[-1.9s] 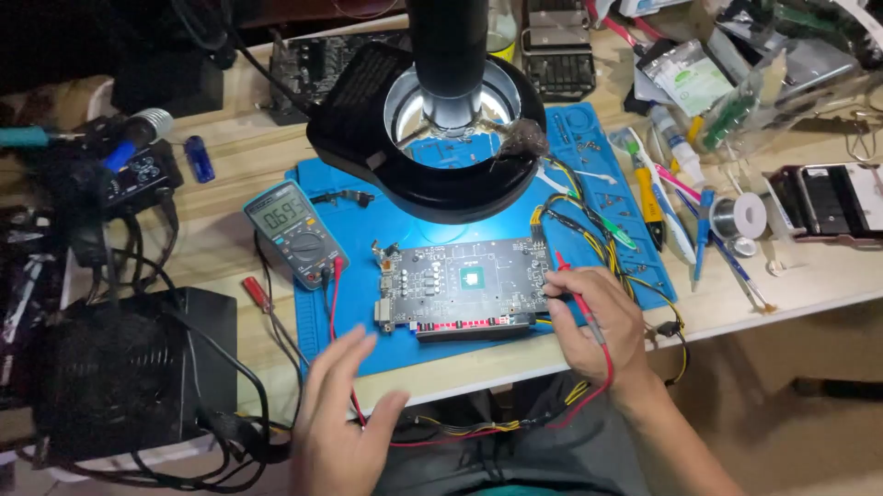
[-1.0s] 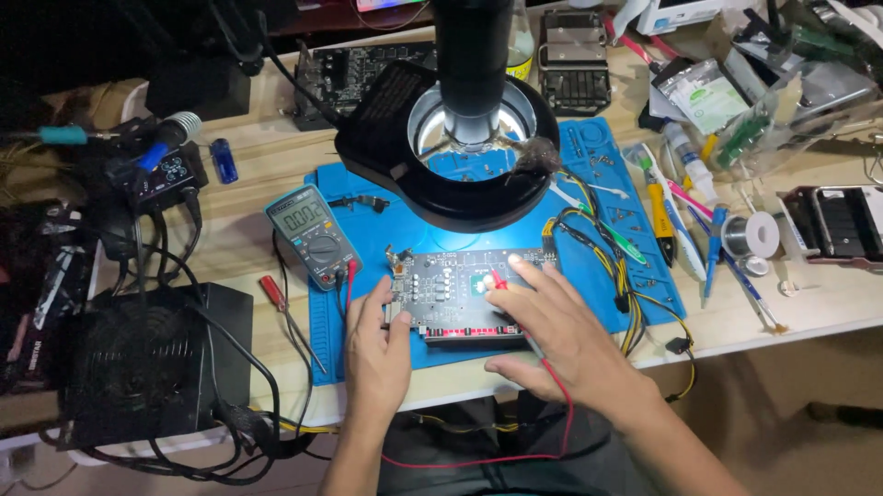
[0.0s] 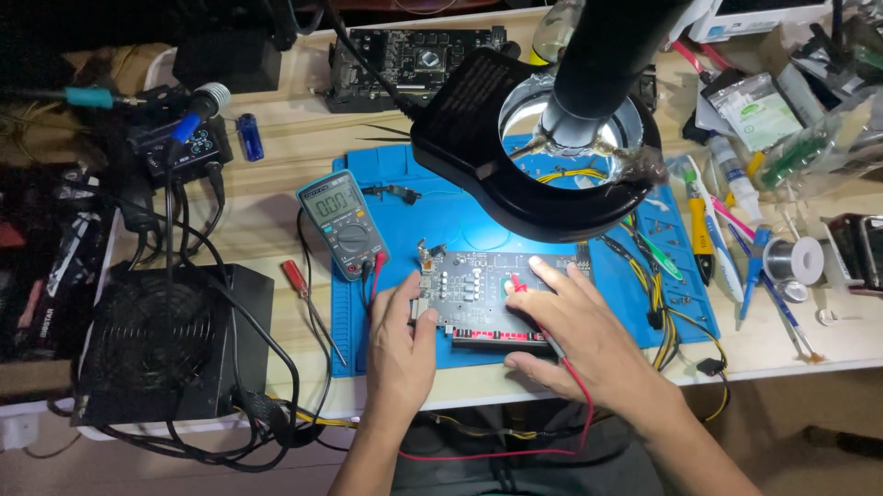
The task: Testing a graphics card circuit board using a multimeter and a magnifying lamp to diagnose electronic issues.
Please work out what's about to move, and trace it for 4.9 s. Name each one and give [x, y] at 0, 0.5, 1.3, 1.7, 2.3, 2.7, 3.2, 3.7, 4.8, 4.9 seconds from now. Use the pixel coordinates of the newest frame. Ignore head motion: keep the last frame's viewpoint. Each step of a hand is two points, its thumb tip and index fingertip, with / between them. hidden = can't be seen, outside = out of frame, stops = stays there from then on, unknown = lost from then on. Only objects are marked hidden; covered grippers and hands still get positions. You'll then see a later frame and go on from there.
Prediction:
red multimeter probe: [533, 310] [534, 311] [535, 310] [536, 311] [600, 298] [549, 265] [544, 266] [566, 285] [616, 310] [615, 309]
right hand: [509, 360]/[509, 309] [507, 362]/[508, 309] [508, 357]/[509, 307] [508, 358]/[512, 303] [539, 370]/[582, 285] [525, 382]/[529, 262] [524, 376]/[526, 264] [517, 392]/[547, 286] [578, 319]/[594, 291] [577, 319]/[594, 291]

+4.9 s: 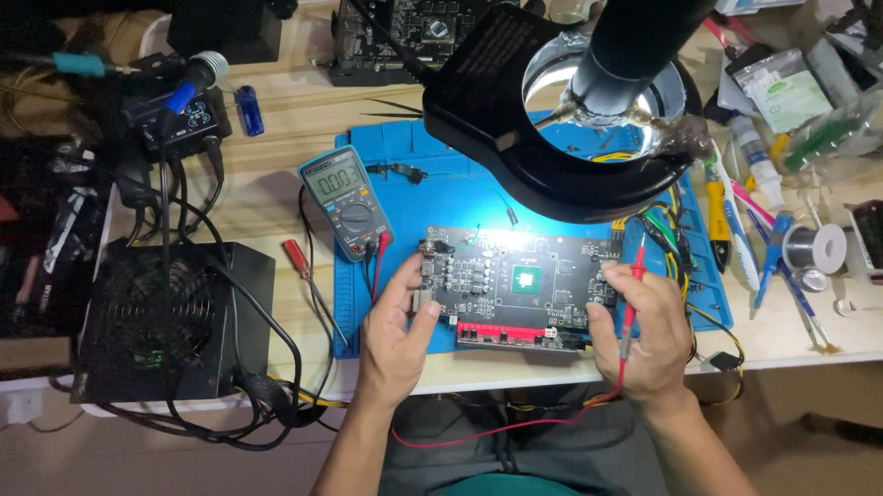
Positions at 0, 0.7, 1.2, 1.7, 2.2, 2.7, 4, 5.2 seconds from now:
red multimeter probe: [635, 293] [624, 295] [624, 292] [640, 298] [667, 315] [641, 330] [581, 322] [592, 360]
left hand: [432, 306]/[416, 257] [433, 305]/[416, 256] [433, 304]/[417, 255] [434, 302]/[417, 254] [435, 301]/[418, 253] [436, 299]/[419, 251] [444, 299]/[423, 242] [480, 312]/[434, 283]
right hand: [594, 303]/[613, 274] [609, 296]/[599, 279] [607, 296]/[600, 279] [626, 299]/[621, 268] [656, 311]/[626, 300] [616, 315]/[608, 312] [567, 345]/[563, 325] [567, 409]/[565, 368]

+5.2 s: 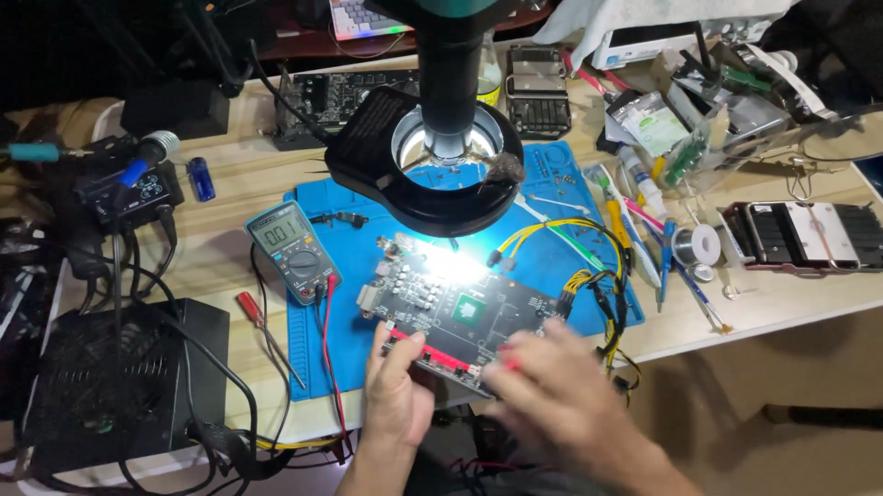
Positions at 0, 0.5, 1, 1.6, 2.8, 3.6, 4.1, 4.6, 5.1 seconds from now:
black graphics card with red riser slot: [458, 309] [473, 323] [471, 312] [429, 321] [427, 295] [419, 277] [422, 270] [426, 268] [430, 261]
red multimeter probe: [512, 364] [622, 324] [544, 394] [442, 426] [522, 321] [503, 300] [511, 294] stops
yellow and black power cable bundle: [611, 287] [610, 346] [497, 440] [418, 474] [444, 384] stops
left hand: [419, 337]/[381, 319] [430, 328]/[422, 280] [464, 284]/[456, 256] [419, 301]/[432, 287] [407, 299]/[399, 269] [392, 276]/[383, 255] [396, 265]/[392, 250] [398, 266]/[396, 254] [399, 255]/[399, 241]
right hand: [497, 411]/[490, 374] [595, 363]/[591, 323] [530, 460]/[510, 413] [431, 454]/[426, 432] [496, 351]/[492, 319] [479, 329]/[477, 305] [484, 314]/[488, 291] stops

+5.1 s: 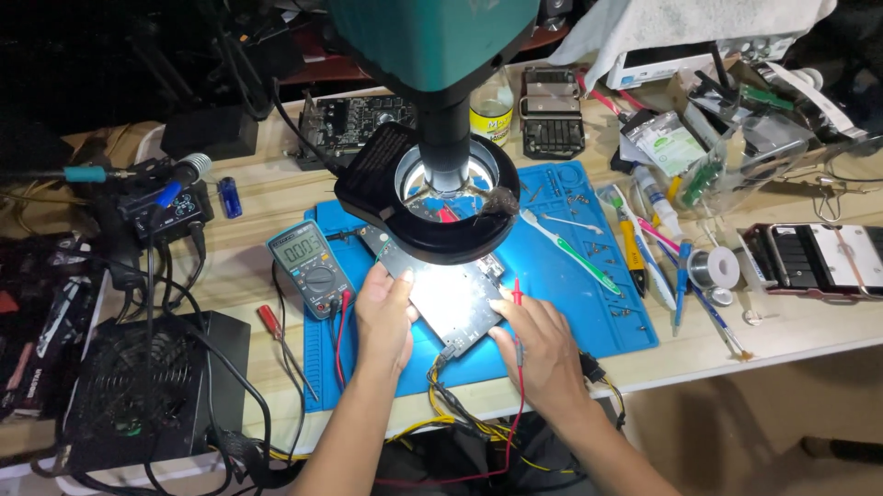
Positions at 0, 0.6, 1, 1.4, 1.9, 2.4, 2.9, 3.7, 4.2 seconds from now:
black graphics card with red riser slot: [439, 280] [429, 276] [424, 278] [419, 277] [441, 297] [438, 295] stops
red multimeter probe: [517, 316] [504, 303] [503, 305] stops
left hand: [409, 273]/[410, 260] [393, 274]/[375, 262] [394, 297]/[371, 279] [342, 336]/[316, 279] [449, 189]/[413, 108] [463, 157]/[427, 86] [471, 156]/[431, 98] [465, 157]/[441, 106] [465, 157]/[445, 106]
right hand: [494, 330]/[494, 306] [484, 319]/[482, 298] stops

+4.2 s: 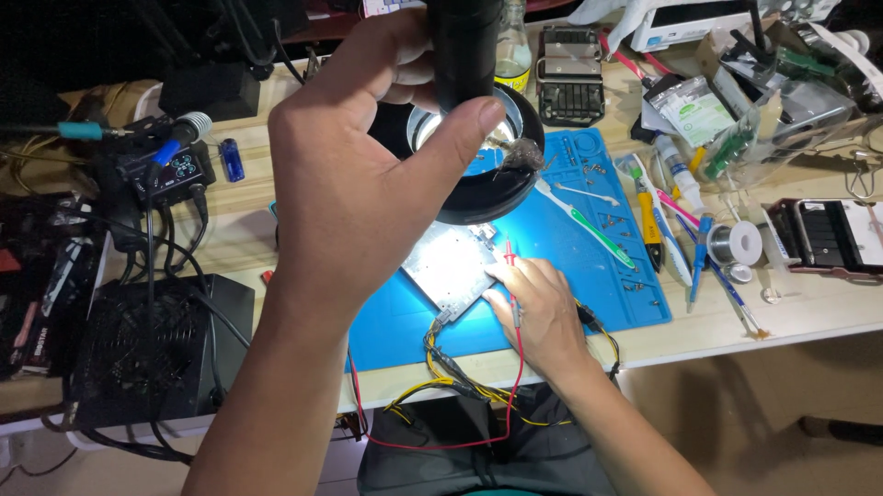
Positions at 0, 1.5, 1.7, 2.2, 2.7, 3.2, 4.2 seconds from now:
black graphics card with red riser slot: [444, 260] [425, 244] stops
red multimeter probe: [512, 282] [524, 242] [526, 243] [520, 253] [521, 269] [517, 277] [515, 274]
left hand: [489, 99]/[468, 36] [478, 361]/[455, 309] [478, 362]/[455, 310] [479, 367]/[456, 313] [477, 366]/[456, 313] [475, 366]/[454, 317] [473, 366]/[455, 322]
right hand: [487, 295]/[490, 269] [507, 243]/[506, 242] [499, 246]/[494, 249] [495, 256]/[492, 252] [497, 264]/[502, 261] [495, 271]/[492, 263] [498, 266]/[490, 257]

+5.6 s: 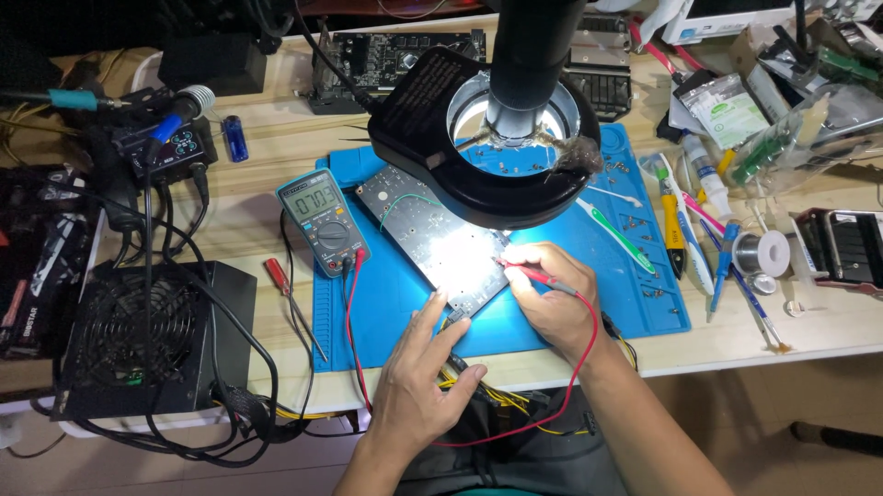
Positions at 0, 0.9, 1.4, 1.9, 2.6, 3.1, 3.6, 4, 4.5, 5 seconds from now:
left hand: [481, 367]/[467, 322] [482, 366]/[467, 321] [482, 366]/[467, 321] [482, 367]/[467, 321] [482, 367]/[466, 323] [482, 366]/[467, 322] [482, 366]/[467, 323] [481, 366]/[467, 323] [476, 381]/[458, 330] outside

